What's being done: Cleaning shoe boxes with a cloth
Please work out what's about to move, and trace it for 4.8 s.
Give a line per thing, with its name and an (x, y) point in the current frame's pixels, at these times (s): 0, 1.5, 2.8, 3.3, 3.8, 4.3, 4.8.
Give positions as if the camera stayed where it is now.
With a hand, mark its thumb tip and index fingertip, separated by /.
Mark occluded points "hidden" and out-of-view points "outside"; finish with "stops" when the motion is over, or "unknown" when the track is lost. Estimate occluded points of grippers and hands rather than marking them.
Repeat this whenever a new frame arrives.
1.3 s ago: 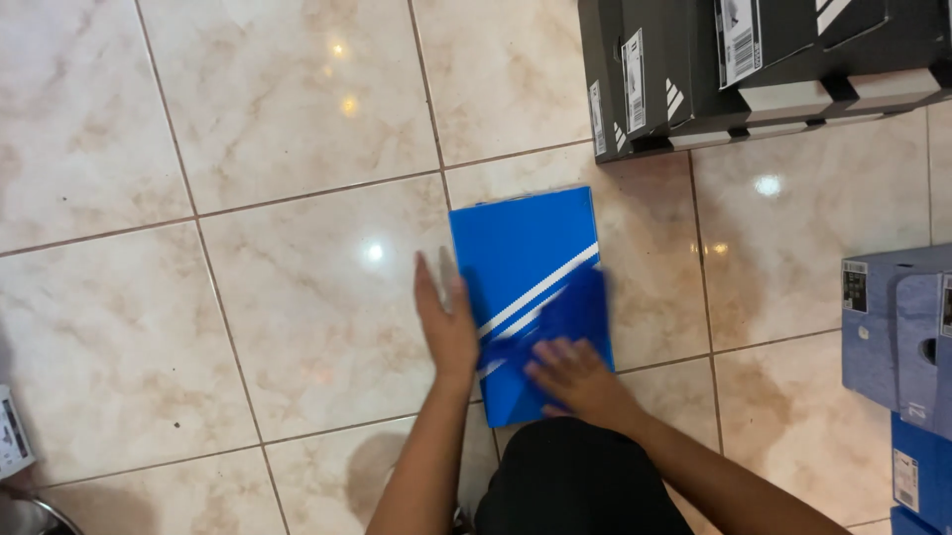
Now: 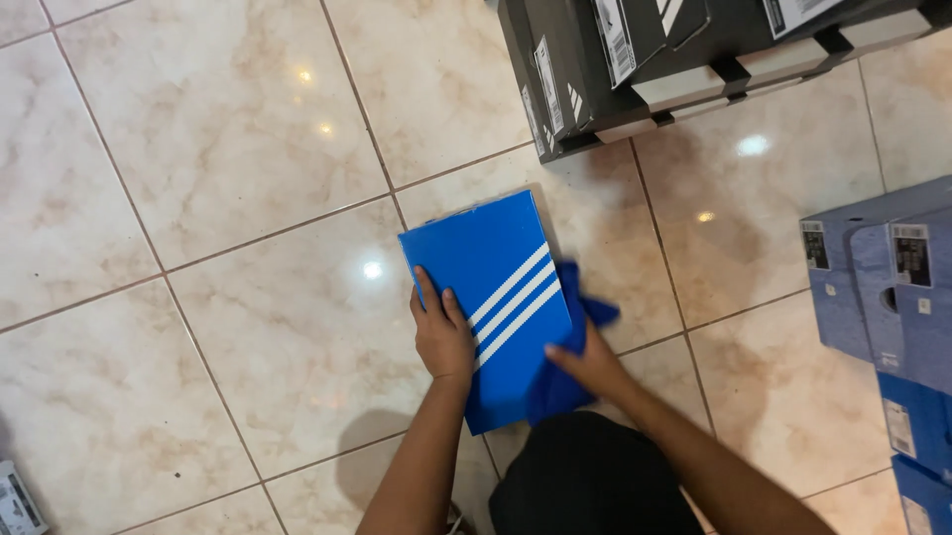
blue shoe box with white stripes: (491, 309) (496, 271) (492, 296) (481, 283) (453, 263) (463, 271) (487, 276)
blue cleaning cloth: (573, 334) (587, 329) (552, 232) (544, 275) (569, 351) (567, 396) (573, 288)
left hand: (447, 291)/(415, 267) (486, 287)/(471, 237) (441, 300)/(428, 291) (429, 295)/(420, 296) (409, 303)/(408, 301) (413, 306)/(406, 301) (426, 288)/(424, 285)
right hand: (537, 354)/(560, 311) (575, 326)/(599, 293) (553, 215)/(570, 187) (524, 277)/(536, 242) (575, 350)/(578, 320) (611, 391)/(596, 364) (568, 269)/(566, 246)

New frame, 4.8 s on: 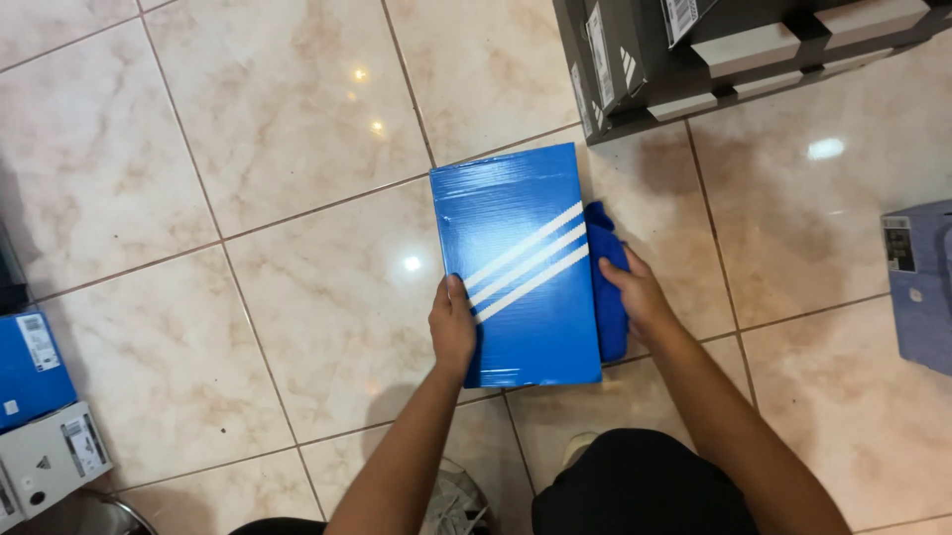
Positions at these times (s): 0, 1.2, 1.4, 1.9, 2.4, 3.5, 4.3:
blue shoe box with white stripes: (516, 267) (423, 291) (420, 278) (413, 266) (415, 276) (450, 278) (490, 256)
blue cleaning cloth: (605, 285) (376, 207) (347, 301) (397, 315) (397, 239) (702, 362) (606, 415)
left hand: (452, 273)/(452, 273) (265, 277)/(277, 249) (260, 272)/(274, 245) (262, 266)/(276, 240) (269, 259)/(287, 231) (355, 246)/(408, 219) (422, 288)/(405, 244)
right hand: (601, 264)/(601, 241) (371, 249)/(357, 190) (360, 384)/(331, 342) (448, 344)/(408, 328) (412, 281)/(402, 231) (676, 304)/(651, 328) (549, 369)/(540, 328)

